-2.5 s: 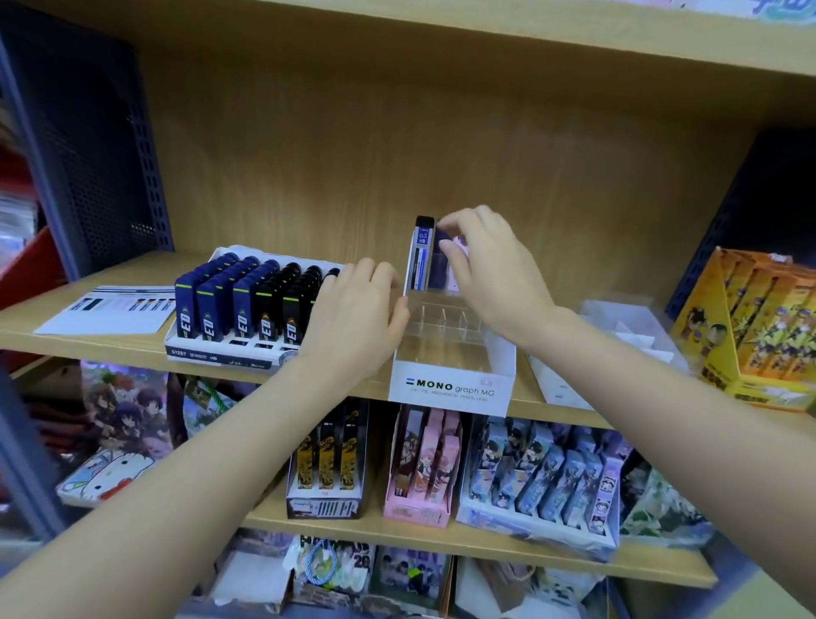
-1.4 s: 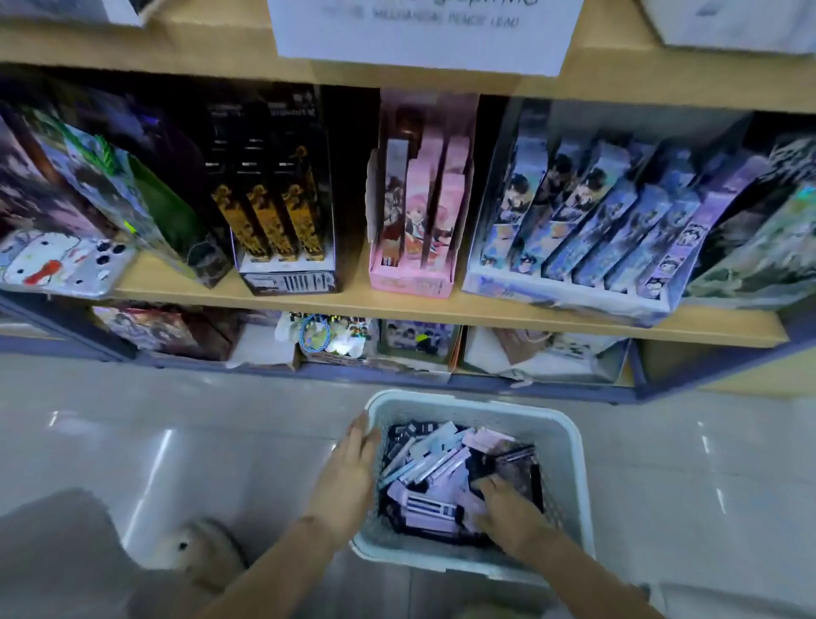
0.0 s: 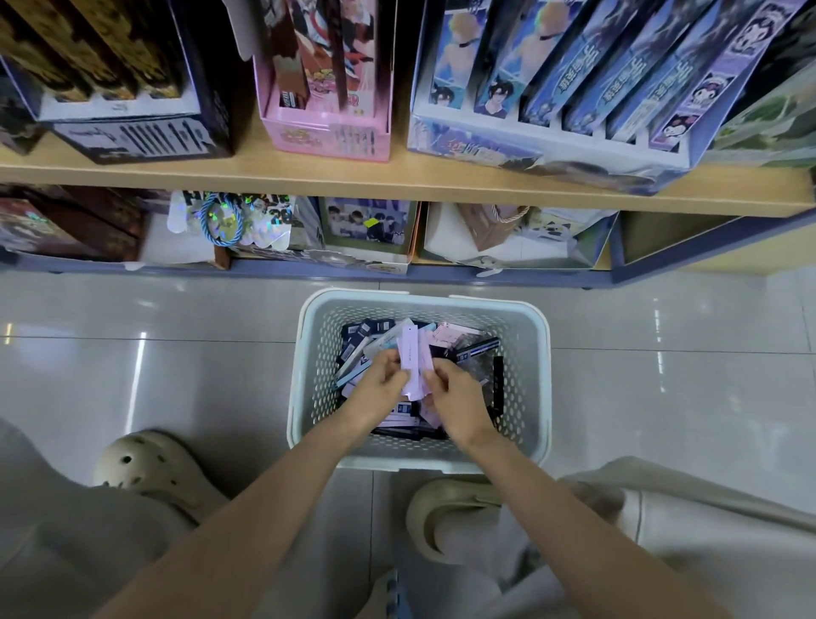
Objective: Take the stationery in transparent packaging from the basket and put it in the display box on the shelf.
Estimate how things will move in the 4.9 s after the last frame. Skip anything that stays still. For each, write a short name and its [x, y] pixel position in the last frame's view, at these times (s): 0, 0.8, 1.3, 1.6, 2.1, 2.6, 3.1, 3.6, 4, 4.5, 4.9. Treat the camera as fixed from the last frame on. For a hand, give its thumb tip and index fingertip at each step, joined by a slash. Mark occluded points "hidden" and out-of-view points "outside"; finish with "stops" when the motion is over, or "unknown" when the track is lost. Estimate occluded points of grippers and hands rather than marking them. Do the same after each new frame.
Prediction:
blue-striped lead case with black cap: [477, 347] [477, 347] [477, 347] [477, 347] [464, 354] [469, 340] [417, 354] [406, 324] hidden hidden hidden
blue-striped lead case with black cap: [402, 411] [392, 406] [400, 385] [384, 370] [370, 391] [374, 388] [370, 382] [331, 332] hidden hidden hidden
pinkish-lilac lead case: [409, 357] [353, 357] [344, 364] [356, 368] [344, 370] [348, 369] [341, 362] [307, 271] hidden hidden hidden
left hand: [405, 369]/[409, 356] [373, 358]/[375, 361] [362, 371]/[365, 373] [381, 362]/[386, 368] [381, 371]/[379, 368] [382, 377]/[384, 368] [380, 368]/[384, 366] [378, 275]/[373, 260] unknown
right hand: [428, 370]/[422, 377] [400, 419]/[404, 386] [413, 390]/[416, 380] [400, 381]/[396, 388] [467, 368]/[469, 336] [476, 347]/[478, 332] [435, 328]/[430, 331] [456, 241]/[449, 251] unknown

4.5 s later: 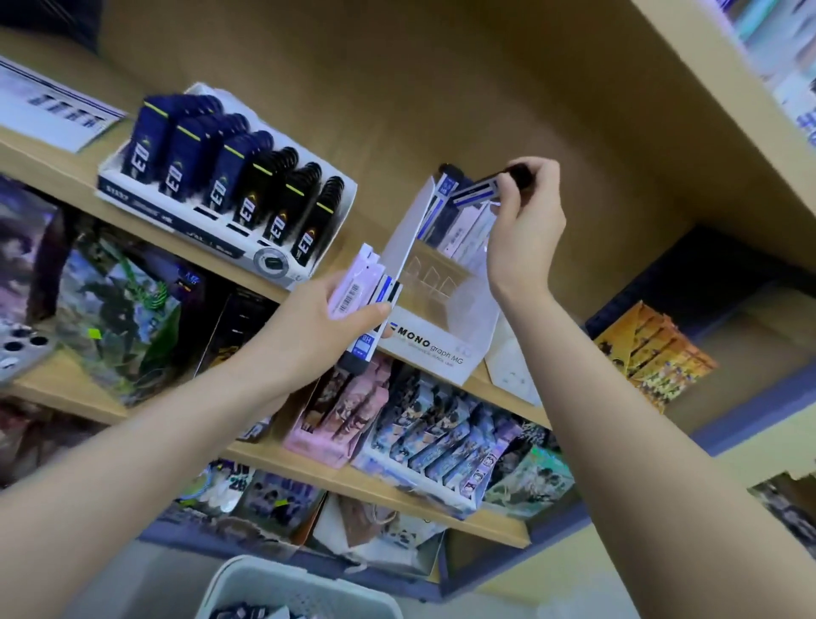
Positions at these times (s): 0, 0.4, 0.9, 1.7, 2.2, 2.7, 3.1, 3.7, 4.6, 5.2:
blue-striped lead case with black cap: [485, 189] [459, 177] [451, 207] [436, 197] stops
blue-striped lead case with black cap: [371, 324] [359, 315] [351, 319] [363, 331] [404, 323] [451, 284] [461, 215] [430, 224] [419, 237] [419, 237]
pinkish-lilac lead case: hidden hidden hidden hidden hidden hidden [341, 310] [342, 313] [395, 346] [381, 413]
pinkish-lilac lead case: [351, 292] [339, 284] [326, 290] [331, 303] [325, 298] [334, 313] [324, 315] [328, 320] [340, 335] [358, 348]
left hand: [396, 297]/[390, 268] [381, 286]/[372, 278] [370, 287]/[364, 278] [378, 307]/[372, 312] [375, 307]/[365, 312] [370, 308]/[368, 322] [355, 330]/[359, 330] [370, 321]/[369, 322] [385, 324]/[400, 346] [402, 376]/[389, 361]
right hand: [507, 175]/[506, 172] [486, 146]/[474, 136] [475, 183]/[465, 175] [405, 256]/[401, 259] [407, 326]/[417, 313] [429, 285]/[460, 257] [478, 202]/[475, 202] [425, 228]/[440, 197] [426, 316]/[421, 309] [377, 411]/[384, 396]

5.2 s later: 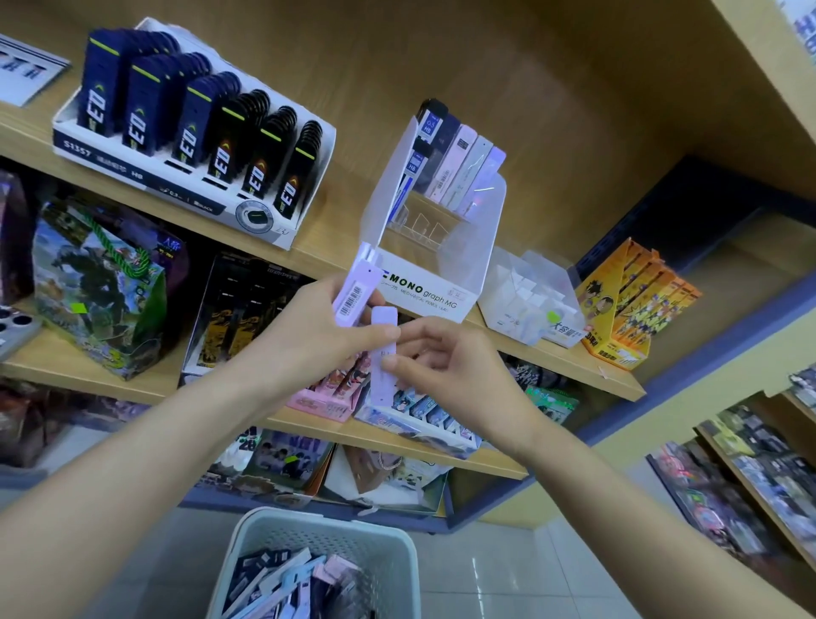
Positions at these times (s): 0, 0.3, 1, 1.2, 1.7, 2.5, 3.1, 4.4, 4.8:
pinkish-lilac lead case: [383, 355] [439, 295] [518, 139] [484, 176] [480, 180] [480, 180] [480, 180] hidden hidden
pinkish-lilac lead case: hidden hidden [370, 258] [385, 260] [392, 267] [419, 274] [484, 247] [487, 187] [485, 179]
pinkish-lilac lead case: hidden [357, 243] [357, 247] [371, 254] [377, 263] [365, 260] [373, 257] [387, 279] [402, 292]
pinkish-lilac lead case: [353, 297] [334, 277] [334, 271] [343, 273] [349, 282] [336, 273] [347, 273] [348, 285] [356, 293]
left hand: [400, 323]/[385, 309] [375, 275]/[375, 292] [369, 267]/[371, 259] [381, 270]/[382, 282] [388, 272]/[391, 299] [380, 261]/[395, 289] [381, 260]/[381, 291] [380, 276]/[386, 282] [391, 284]/[393, 306]
right hand: [378, 358]/[383, 343] [435, 295]/[445, 285] [553, 133]/[538, 126] [513, 162]/[501, 157] [508, 158]/[524, 130] [439, 267]/[452, 265] [468, 244]/[473, 246] [503, 161]/[509, 139] [403, 274]/[394, 276]

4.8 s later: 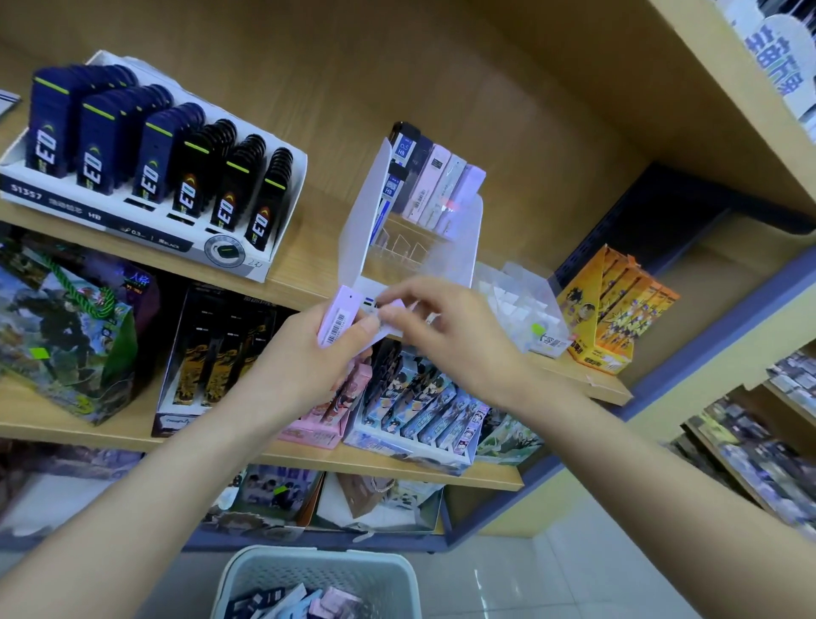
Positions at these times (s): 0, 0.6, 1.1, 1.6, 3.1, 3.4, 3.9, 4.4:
pinkish-lilac lead case: [384, 319] [377, 342] [470, 228] [488, 202] [466, 202] stops
pinkish-lilac lead case: [337, 324] [313, 303] [331, 298] [337, 302] [413, 308] [518, 210] [473, 215] [456, 238]
left hand: [372, 312]/[376, 334] [361, 307]/[346, 299] [336, 291]/[339, 310] [353, 285]/[354, 311] [422, 295]/[435, 246] [412, 309]/[415, 289] [384, 326]/[392, 307] [385, 320]/[390, 304]
right hand: [384, 302]/[375, 302] [374, 351]/[383, 319] [465, 225]/[497, 199] [507, 186]/[517, 177] [406, 335]/[418, 299] [496, 221]/[513, 200] [482, 193]/[480, 181] [459, 218]/[463, 189]

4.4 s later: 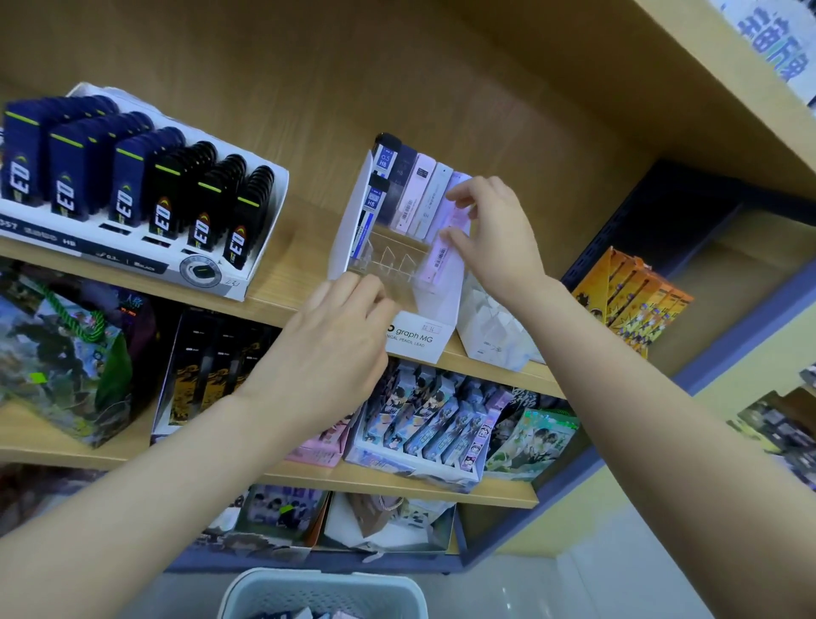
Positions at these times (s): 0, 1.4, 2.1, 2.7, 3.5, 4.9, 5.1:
left hand: [367, 336]/[374, 319] outside outside [318, 605]/[325, 608] outside outside outside
right hand: [447, 227]/[450, 197] outside outside outside outside outside outside

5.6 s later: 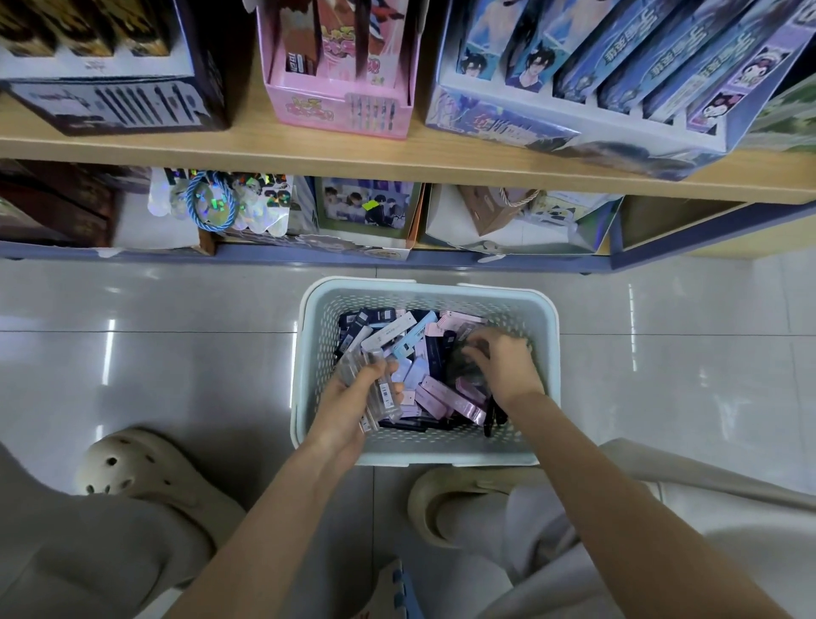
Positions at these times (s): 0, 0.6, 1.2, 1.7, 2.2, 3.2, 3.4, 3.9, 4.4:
transparent lead case: [467, 357] [445, 323] [471, 359] hidden hidden hidden hidden hidden hidden
transparent lead case: hidden [431, 340] [431, 367] hidden hidden hidden hidden hidden hidden
bunch of transparent lead cases: [366, 384] [390, 375] [366, 393] [190, 409] hidden hidden hidden hidden hidden
left hand: [384, 359]/[389, 356] [418, 343]/[419, 342] [412, 340]/[403, 342] unknown
right hand: [469, 347]/[470, 344] [454, 324]/[454, 317] [479, 380]/[465, 352] unknown

